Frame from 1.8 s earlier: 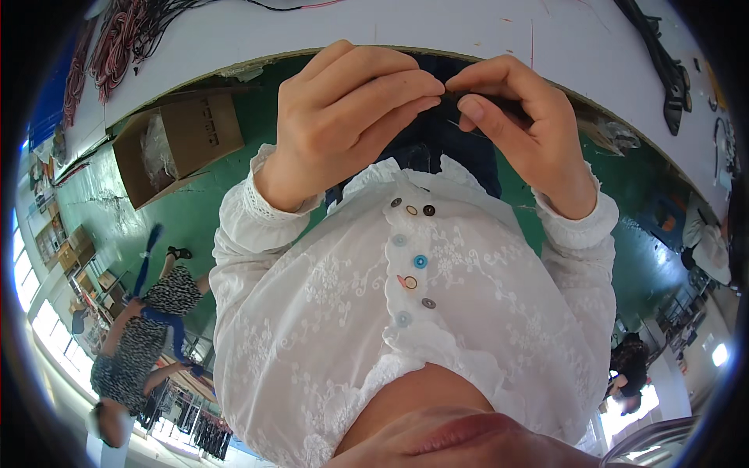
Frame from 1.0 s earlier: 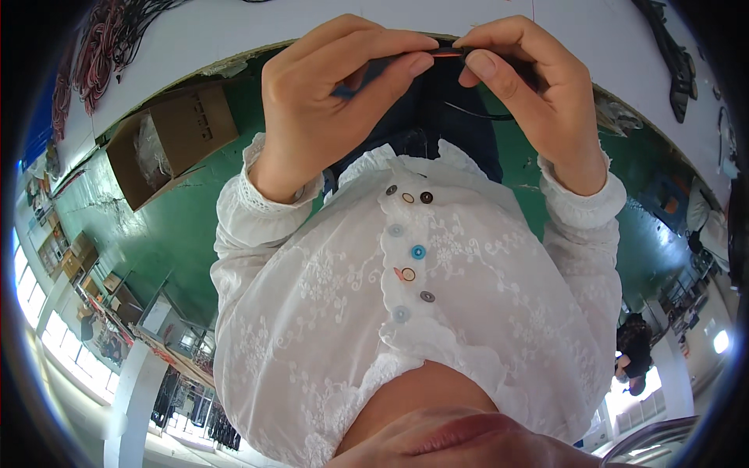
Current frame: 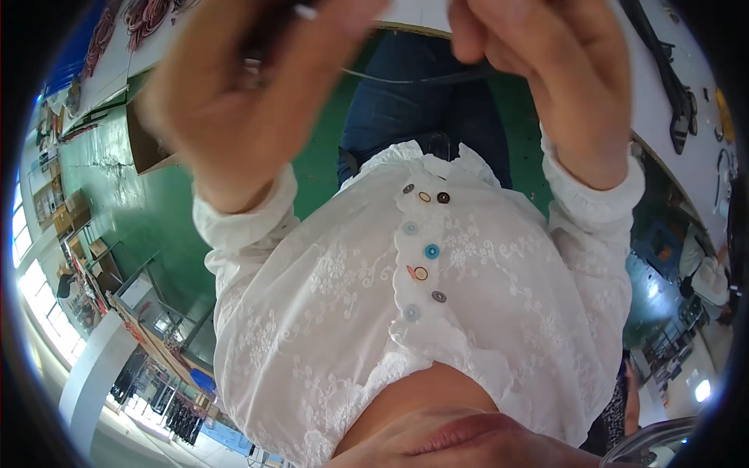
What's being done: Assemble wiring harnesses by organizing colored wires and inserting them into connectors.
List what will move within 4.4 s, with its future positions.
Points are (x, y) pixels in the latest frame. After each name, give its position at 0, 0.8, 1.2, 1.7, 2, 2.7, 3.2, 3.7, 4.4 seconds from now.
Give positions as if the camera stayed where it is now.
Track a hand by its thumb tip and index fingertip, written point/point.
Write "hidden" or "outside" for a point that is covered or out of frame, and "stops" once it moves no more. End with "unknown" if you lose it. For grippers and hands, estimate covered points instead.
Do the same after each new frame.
black-sleeved wire harness with white connector: (456, 77) (494, 147) (486, 151) (492, 159) (487, 164) (482, 165) (483, 171) (479, 175) (483, 159)
left hand: (338, 12)/outside (434, 141)/(438, 131) (434, 144)/(443, 134) (433, 154)/(443, 143) (431, 156)/(441, 145) (429, 156)/(435, 157) (426, 168)/(431, 161) (427, 172)/(428, 167) (414, 159)/(419, 154)
right hand: (498, 64)/(476, 54) (467, 144)/(460, 129) (459, 151)/(452, 131) (462, 159)/(460, 143) (458, 166)/(455, 146) (454, 165)/(453, 147) (453, 172)/(451, 157) (447, 173)/(446, 162) (465, 158)/(455, 150)

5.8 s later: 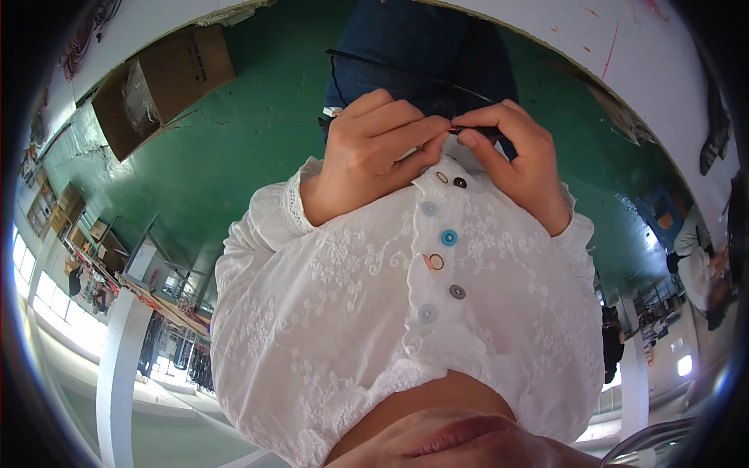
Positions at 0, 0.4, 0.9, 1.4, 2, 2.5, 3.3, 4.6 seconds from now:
black-sleeved wire harness with white connector: (497, 136) (492, 140) (497, 131) (490, 142) (492, 150) (494, 165) (500, 140) (482, 132)
right hand: (463, 135)/(460, 121) (464, 131)/(461, 117) (468, 127)/(467, 112) (460, 137)/(458, 121) (462, 149)/(463, 132) (463, 154)/(458, 134) (471, 134)/(464, 117) (452, 125)/(451, 113)

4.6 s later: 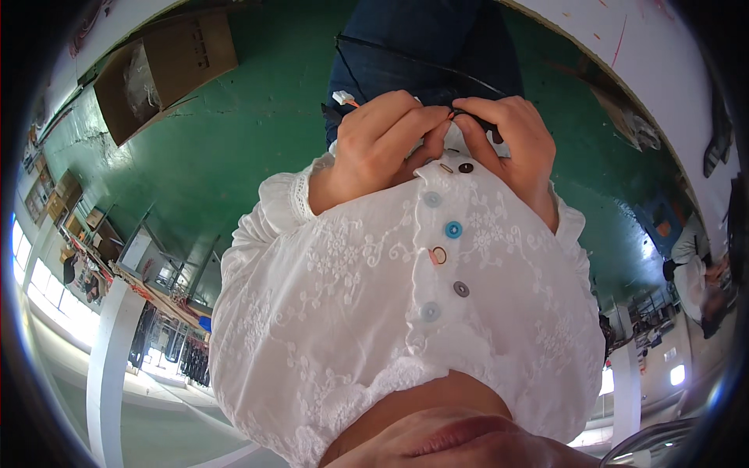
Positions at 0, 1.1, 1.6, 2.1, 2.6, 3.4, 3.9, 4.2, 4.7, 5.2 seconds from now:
black-sleeved wire harness with white connector: (489, 126) (498, 156) (499, 163) (498, 165) (499, 168) (490, 167) (494, 146) (507, 145) (509, 105) (480, 90)
left hand: (437, 127)/(443, 114) (431, 145)/(438, 134) (360, 87)/(355, 62) (365, 79)/(361, 69) (362, 76)/(353, 74) (396, 88)/(392, 67) (364, 51)/(355, 36) (328, 26)/(321, 19) (448, 104)/(457, 85) (433, 80)/(438, 89)
right hand: (459, 119)/(459, 105) (427, 56)/(415, 36) (431, 65)/(420, 53) (431, 67)/(421, 55) (427, 72)/(420, 59) (430, 77)/(418, 65) (457, 72)/(444, 50) (484, 154)/(473, 130) (473, 102)/(472, 83) (475, 94)/(467, 75)

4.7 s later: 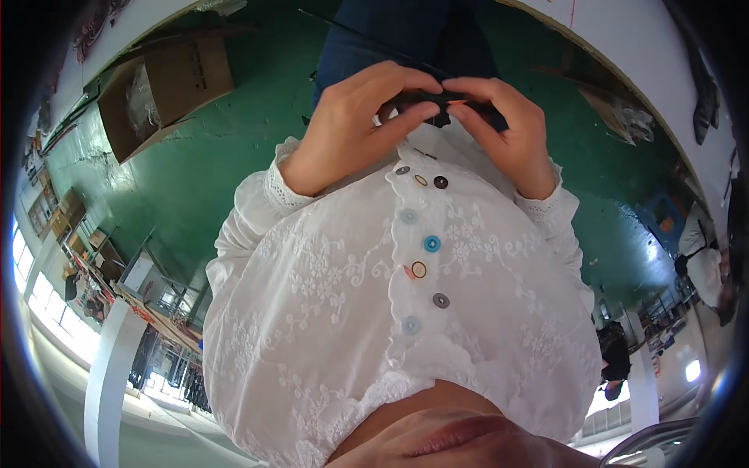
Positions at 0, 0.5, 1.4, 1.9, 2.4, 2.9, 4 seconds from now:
black-sleeved wire harness with white connector: (491, 115) (459, 101) (484, 119) (485, 114) (483, 135) (478, 134) (469, 142)
left hand: (429, 118)/(437, 98) (410, 95)/(417, 103) (413, 123)/(417, 112) (416, 126)/(428, 111) (419, 131)/(429, 147) (416, 137)/(423, 122) (416, 145)/(427, 129)
right hand: (456, 114)/(453, 95) (455, 106)/(445, 87) (449, 120)/(448, 107) (455, 115)/(449, 109) (461, 136)/(454, 117) (451, 136)/(449, 117) (448, 144)/(444, 127)

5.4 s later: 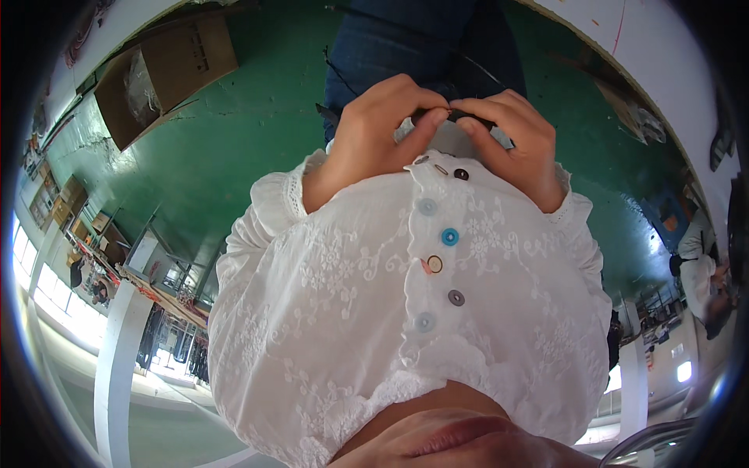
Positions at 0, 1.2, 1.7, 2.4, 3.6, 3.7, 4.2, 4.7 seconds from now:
black-sleeved wire harness with white connector: (487, 124) (505, 126) (508, 114) (505, 131) (487, 140) (479, 134) (506, 119) (500, 121)
left hand: (436, 120)/(441, 106) (445, 120)/(454, 119) (442, 117)/(454, 98) (448, 114)/(447, 103) (446, 131)/(447, 127) (445, 126)/(445, 120) (444, 112)/(446, 99) (435, 118)/(446, 108)
right hand: (464, 120)/(459, 99) (473, 123)/(469, 106) (476, 108)/(478, 93) (473, 120)/(471, 99) (468, 137)/(459, 121) (468, 132)/(458, 116) (476, 115)/(472, 101) (465, 120)/(461, 109)

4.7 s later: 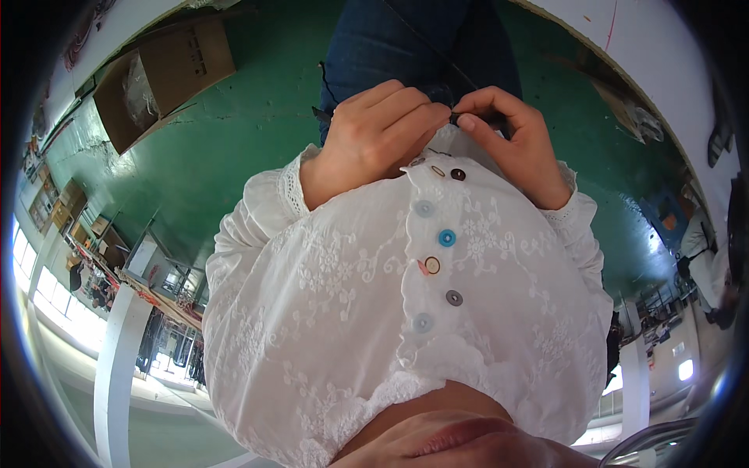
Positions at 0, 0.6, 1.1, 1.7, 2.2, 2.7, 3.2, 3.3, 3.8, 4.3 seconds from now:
black-sleeved wire harness with white connector: (496, 122) (498, 132) (506, 119) (504, 114) (496, 119) (484, 119) (461, 114) (461, 116) (485, 134) (478, 133)
left hand: (431, 120)/(442, 109) (438, 121)/(440, 119) (438, 115)/(445, 101) (448, 115)/(453, 104) (440, 111)/(440, 100) (435, 113)/(436, 104) (436, 104)/(432, 99) (436, 103)/(433, 99) (435, 122)/(438, 117) (435, 139)/(434, 130)
right hand: (461, 121)/(457, 110) (471, 122)/(467, 109) (476, 114)/(477, 101) (471, 116)/(470, 102) (465, 112)/(465, 97) (456, 111)/(459, 99) (455, 109)/(450, 90) (454, 107)/(450, 89) (460, 125)/(453, 102) (457, 138)/(454, 123)

